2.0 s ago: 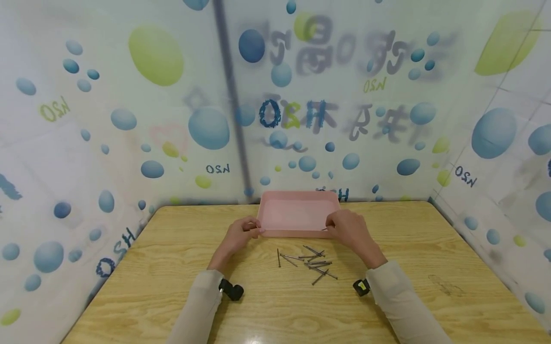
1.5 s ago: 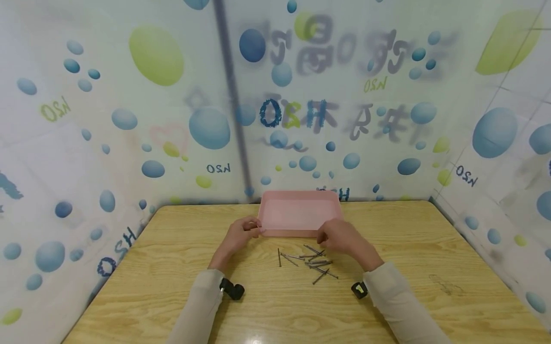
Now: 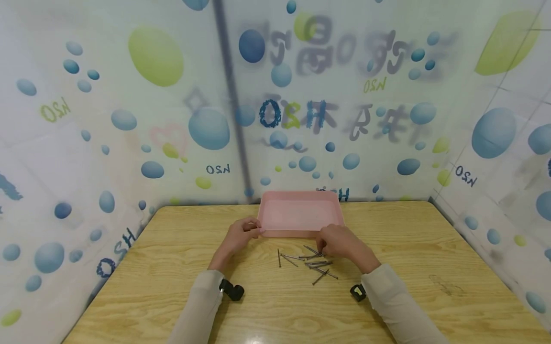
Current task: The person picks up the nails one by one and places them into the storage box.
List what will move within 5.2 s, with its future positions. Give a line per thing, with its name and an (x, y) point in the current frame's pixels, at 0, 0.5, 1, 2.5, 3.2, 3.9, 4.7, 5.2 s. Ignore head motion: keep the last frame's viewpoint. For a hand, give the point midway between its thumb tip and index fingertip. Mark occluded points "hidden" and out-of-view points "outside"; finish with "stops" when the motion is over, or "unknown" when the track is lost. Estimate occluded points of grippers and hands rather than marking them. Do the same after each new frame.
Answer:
metal nail: (313, 256) (313, 255) (312, 251) (318, 237) (320, 230) (325, 223) (328, 221) (331, 215)
right hand: (318, 252) (317, 249) (317, 245) (321, 235) (322, 229) (329, 223) (334, 221) (329, 219)

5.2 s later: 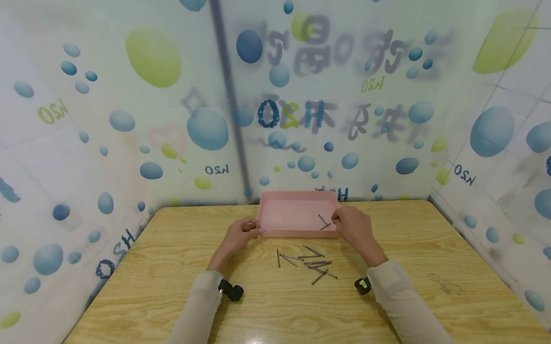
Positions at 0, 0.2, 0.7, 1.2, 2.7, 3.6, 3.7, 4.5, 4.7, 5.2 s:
metal nail: (312, 250) (312, 250) (312, 250) (312, 250) (311, 251) (313, 245) (313, 244) (318, 234) (320, 229) (325, 224)
right hand: (328, 219) (327, 220) (320, 230) (313, 240) (321, 249) (316, 247) (316, 246) (319, 236) (320, 232) (325, 226)

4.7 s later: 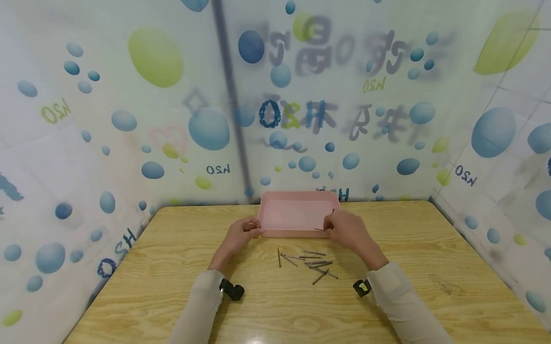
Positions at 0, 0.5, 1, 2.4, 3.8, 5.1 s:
metal nail: (321, 229) (326, 224) (327, 223) (326, 218) stops
right hand: (321, 232) (326, 226) (327, 224) (315, 235) (318, 252) (321, 248)

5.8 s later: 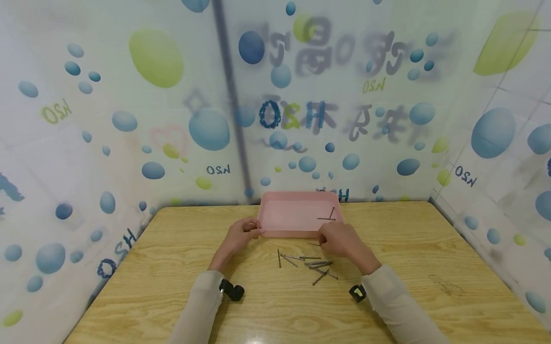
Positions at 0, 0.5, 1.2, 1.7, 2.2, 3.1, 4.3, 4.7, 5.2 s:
metal nail: (316, 245) (321, 236) (326, 223) stops
right hand: (321, 245) (323, 237) (331, 227) (329, 222) (327, 221) (316, 243) (311, 257) stops

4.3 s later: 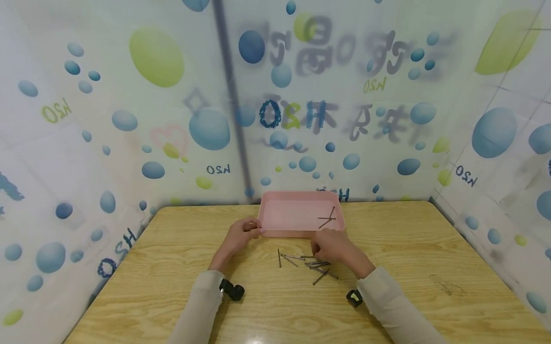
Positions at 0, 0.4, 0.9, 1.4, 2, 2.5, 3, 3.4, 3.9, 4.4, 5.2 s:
metal nail: (310, 256) (311, 256) (311, 253) (310, 252) (314, 243) (319, 234) (324, 227) (326, 223) (327, 221) (325, 225) (325, 225)
right hand: (312, 257) (314, 256) (315, 254) (315, 253) (318, 245) (321, 238) (328, 231) (331, 227) (329, 223) (328, 223) (319, 234)

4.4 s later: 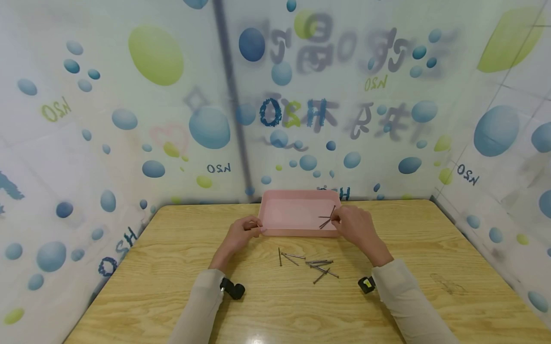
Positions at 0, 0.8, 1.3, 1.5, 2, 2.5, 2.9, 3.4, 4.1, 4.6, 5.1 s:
metal nail: (317, 261) (317, 261) (317, 261) (317, 261) (315, 261) (315, 258) (314, 257) (315, 254) (318, 249) (320, 239) (325, 229)
right hand: (329, 222) (320, 233) (315, 253) (315, 258) (315, 260) (317, 257) (318, 256) (319, 254) (321, 249) (323, 242) (327, 233)

